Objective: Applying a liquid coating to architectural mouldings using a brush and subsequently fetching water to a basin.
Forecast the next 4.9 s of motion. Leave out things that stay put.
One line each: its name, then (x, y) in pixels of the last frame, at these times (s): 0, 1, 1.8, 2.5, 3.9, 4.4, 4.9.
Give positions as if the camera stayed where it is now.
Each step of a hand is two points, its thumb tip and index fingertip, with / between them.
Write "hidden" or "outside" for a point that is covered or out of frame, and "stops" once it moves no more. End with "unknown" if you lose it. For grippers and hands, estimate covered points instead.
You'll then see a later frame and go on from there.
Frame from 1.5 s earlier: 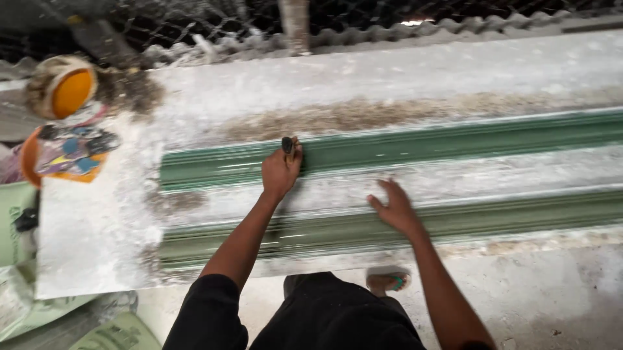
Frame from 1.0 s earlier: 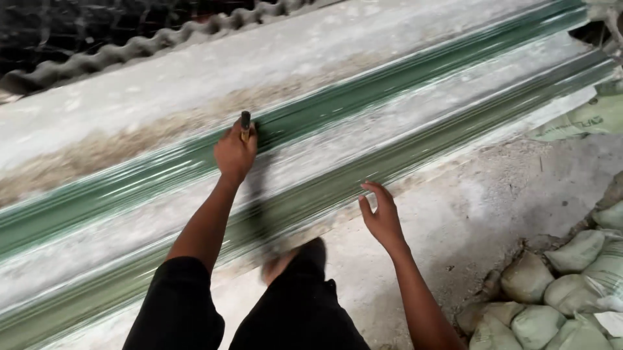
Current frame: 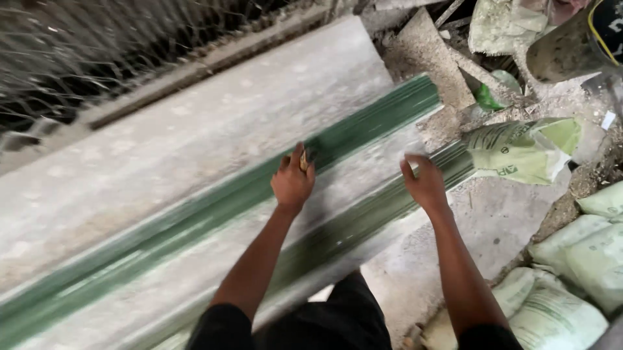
yellow paintbrush with wooden handle: (306, 159) (317, 177) outside outside outside outside outside
left hand: (308, 163)/(297, 142) (317, 167)/(311, 159) outside outside outside outside outside
right hand: (403, 162)/(407, 157) (389, 149)/(409, 128) outside outside outside outside outside

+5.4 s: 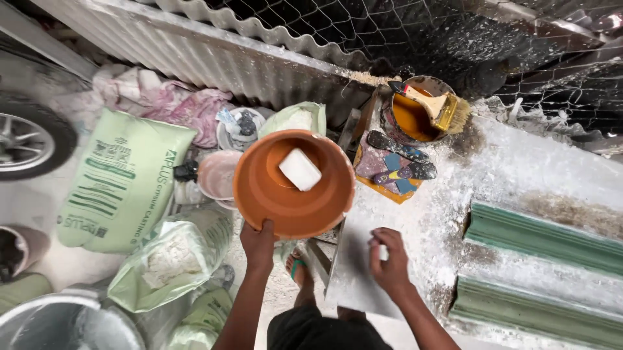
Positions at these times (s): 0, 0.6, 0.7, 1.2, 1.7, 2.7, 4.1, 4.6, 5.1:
orange plastic basin: (294, 184) (342, 230) (346, 233) (353, 237) (312, 235) outside outside outside outside
small white plastic container: (300, 169) (334, 221) (345, 223) (498, 193) (411, 199) (453, 233) hidden hidden hidden
left hand: (269, 218)/(266, 213) (307, 273)/(291, 250) (313, 274)/(295, 251) (321, 277)/(322, 262) (293, 285)/(275, 267) outside/(461, 341) outside outside outside
right hand: (373, 241)/(375, 230) (344, 225)/(356, 192) (355, 225)/(364, 201) (514, 203)/(523, 190) (416, 200)/(433, 193) outside outside outside outside

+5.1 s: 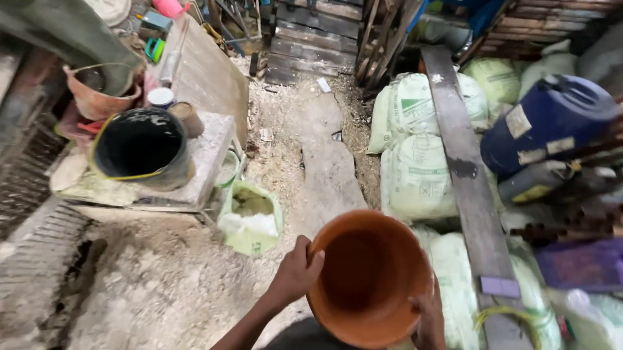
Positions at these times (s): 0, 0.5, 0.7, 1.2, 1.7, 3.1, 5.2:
orange plastic basin: (370, 278) (363, 103) (375, 45) outside outside outside (272, 81)
left hand: (322, 253)/(309, 252) (325, 100)/(318, 107) (339, 27)/(331, 36) outside outside outside (196, 14)/(187, 13)
right hand: (413, 301)/(422, 262) (400, 84)/(396, 70) (408, 40)/(410, 30) outside outside outside outside/(233, 4)

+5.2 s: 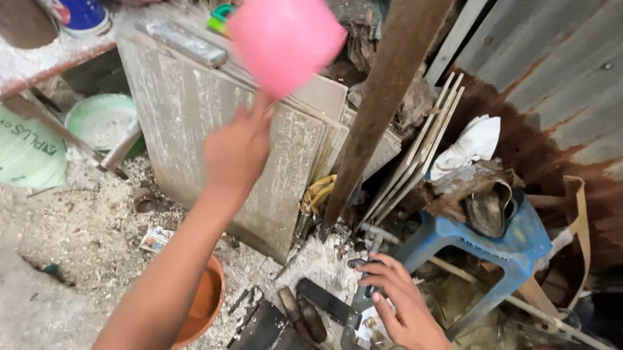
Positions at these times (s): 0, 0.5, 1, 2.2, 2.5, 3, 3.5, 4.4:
pink plastic water dipper: (287, 41) (330, 277) (333, 261) (320, 260) (321, 261) (318, 263) (319, 266) (322, 269)
black tap handle: (358, 263) (341, 264) (349, 273) (353, 271) stops
left hand: (261, 118)/(260, 93) (310, 319)/(303, 314) (318, 292)/(322, 295) (308, 292)/(309, 296) (308, 293)/(309, 296) (306, 293)/(307, 305) (305, 293)/(309, 309) (306, 295)/(310, 310)
right hand: (374, 295)/(365, 290) (342, 272)/(343, 263) (346, 276)/(352, 269) (348, 267)/(354, 262) stops

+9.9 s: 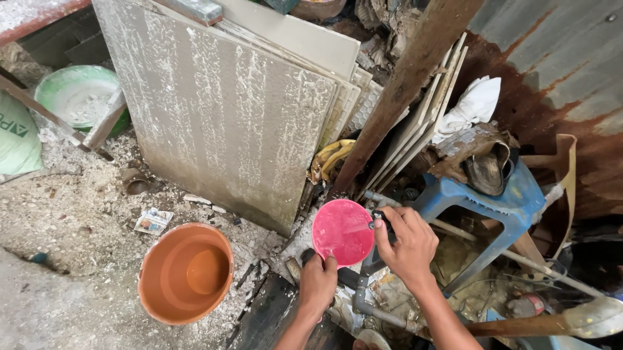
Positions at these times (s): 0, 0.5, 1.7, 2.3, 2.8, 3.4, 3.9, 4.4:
pink plastic water dipper: (344, 232) (338, 230) (192, 283) (186, 289) (171, 290) (166, 276) (330, 248) (345, 237)
black tap handle: (379, 216) (384, 228) (384, 228) (384, 228) (384, 228) (384, 228) (384, 228) (371, 224)
left hand: (331, 255)/(331, 265) (326, 253)/(325, 261) (203, 301)/(208, 311) (206, 297)/(202, 308) (206, 299)/(196, 310) (198, 300)/(188, 301) (321, 279)/(307, 276) (347, 269)/(341, 274)
right hand: (378, 218)/(382, 211) (394, 238)/(390, 237) (237, 274)/(234, 268) (240, 270)/(235, 267) (242, 274)/(236, 272) (275, 264)/(265, 256) (406, 276)/(401, 250) (370, 231)/(376, 221)

